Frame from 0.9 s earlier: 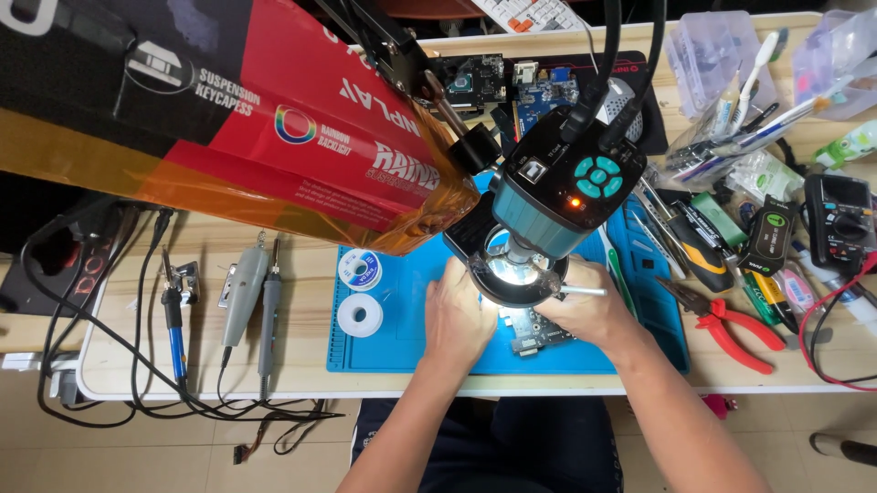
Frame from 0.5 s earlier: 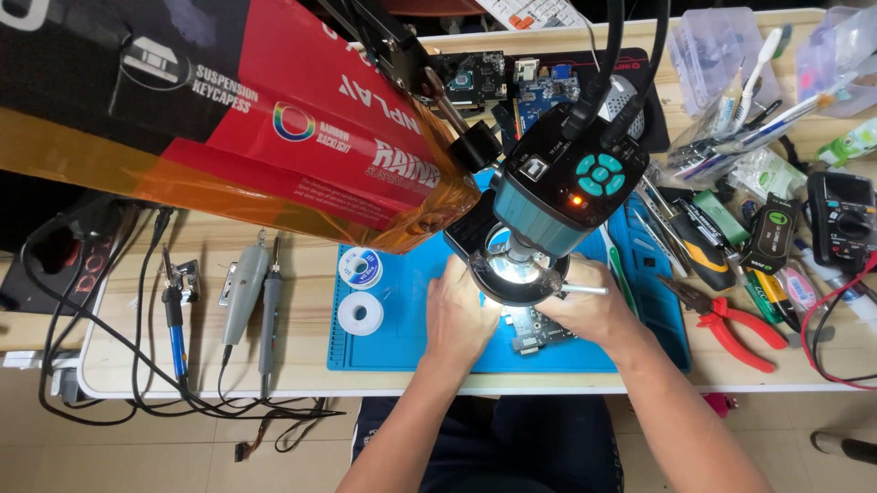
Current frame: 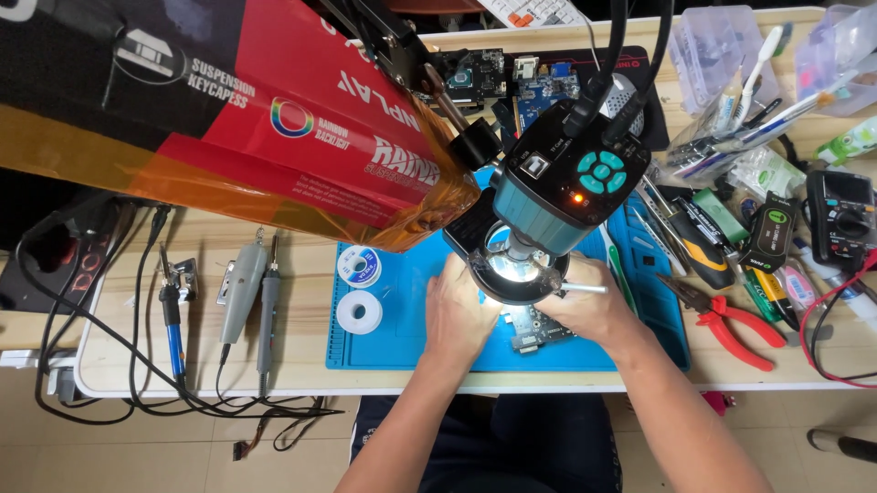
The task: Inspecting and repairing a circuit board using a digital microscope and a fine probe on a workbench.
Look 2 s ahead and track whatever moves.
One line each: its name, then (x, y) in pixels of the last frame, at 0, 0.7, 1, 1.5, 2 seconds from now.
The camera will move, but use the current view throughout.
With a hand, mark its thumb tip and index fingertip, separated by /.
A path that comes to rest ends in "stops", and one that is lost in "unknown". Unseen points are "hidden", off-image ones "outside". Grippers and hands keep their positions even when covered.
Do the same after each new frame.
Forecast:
thin silver metal probe: (581, 288) (580, 287) (583, 283) (582, 284) (615, 282)
left hand: (495, 290)/(493, 270) (497, 288)/(490, 268) (495, 287)/(487, 273) (489, 288)/(487, 274) (477, 286)/(470, 296)
right hand: (522, 279)/(539, 286) (525, 281)/(535, 282) (534, 282)/(542, 280) (536, 285)/(540, 276) (574, 264)/(572, 267)

